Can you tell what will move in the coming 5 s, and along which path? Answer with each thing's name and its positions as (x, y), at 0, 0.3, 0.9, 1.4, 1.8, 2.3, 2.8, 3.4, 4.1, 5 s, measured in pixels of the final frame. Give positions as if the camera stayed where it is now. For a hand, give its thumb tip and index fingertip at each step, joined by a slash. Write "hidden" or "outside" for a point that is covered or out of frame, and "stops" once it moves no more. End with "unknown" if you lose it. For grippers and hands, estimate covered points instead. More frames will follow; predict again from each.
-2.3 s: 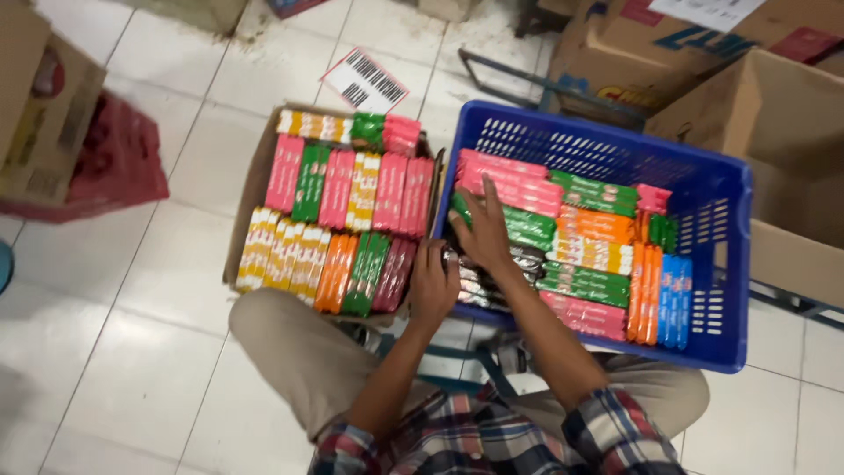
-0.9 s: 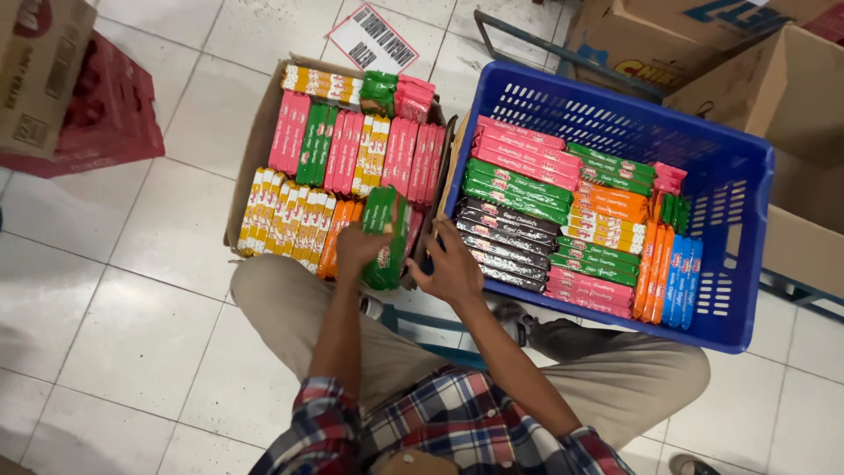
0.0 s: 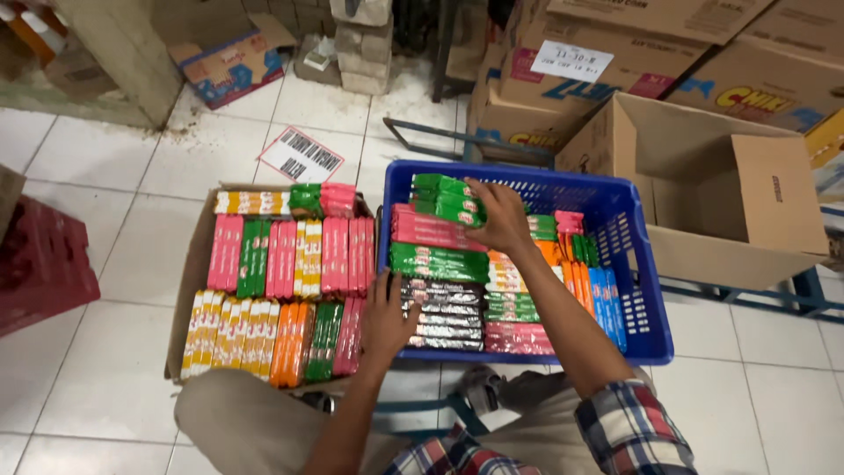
bunch of orange wafer packs: (291, 343) (291, 343) (291, 343) (291, 343) (291, 343) (288, 330) (304, 331) (440, 324) (525, 326) (533, 328)
left hand: (418, 305)/(400, 273) (426, 301)/(399, 272) (423, 300)/(398, 271) (354, 293)/(365, 290) (311, 356)/(284, 351) (317, 348)/(283, 328) (310, 330)/(289, 329) (402, 297)/(417, 304) (430, 343)/(422, 324) (406, 343)/(402, 328)
right hand: (465, 230)/(466, 181) (439, 219)/(430, 182) (411, 221)/(414, 193) (374, 314)/(366, 298) (354, 340)/(359, 317) (347, 341)/(359, 320) (350, 345)/(355, 318) (449, 334)/(445, 299) (529, 347)/(521, 312) (417, 346)/(425, 349)

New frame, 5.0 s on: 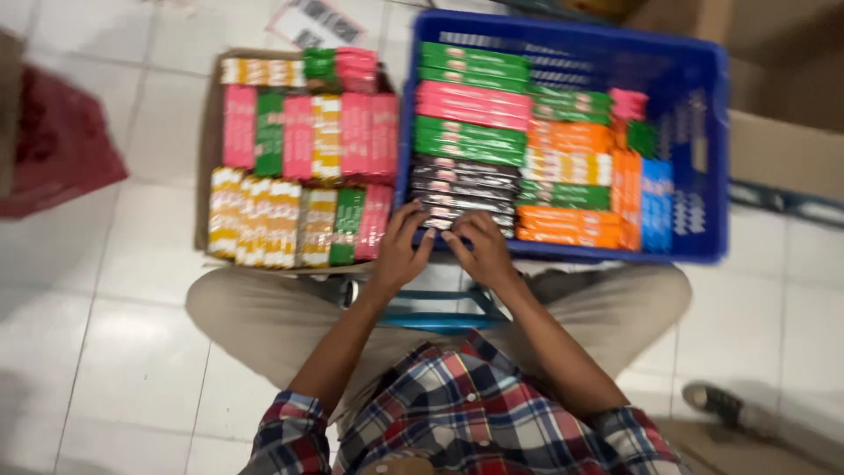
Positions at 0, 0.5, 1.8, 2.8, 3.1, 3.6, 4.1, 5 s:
bunch of yellow-white wafer packs: (282, 223) (280, 211) (393, 209) (581, 189) stops
bunch of yellow-white wafer packs: (253, 219) (253, 219) (253, 219) (253, 219) (253, 219) (253, 219) (254, 205) (249, 182)
left hand: (432, 231)/(429, 215) (301, 238)/(267, 225) (379, 205)/(386, 201) (458, 217)/(446, 194) (456, 217)/(447, 195) (381, 207)/(384, 191) (274, 229)/(237, 214) (268, 199)/(238, 201)
right hand: (444, 234)/(452, 238) (374, 226)/(376, 212) (396, 231)/(384, 223) (541, 201)/(540, 169) (525, 190)/(536, 157) (391, 210)/(386, 185) (349, 223)/(360, 201) (351, 227)/(358, 201)

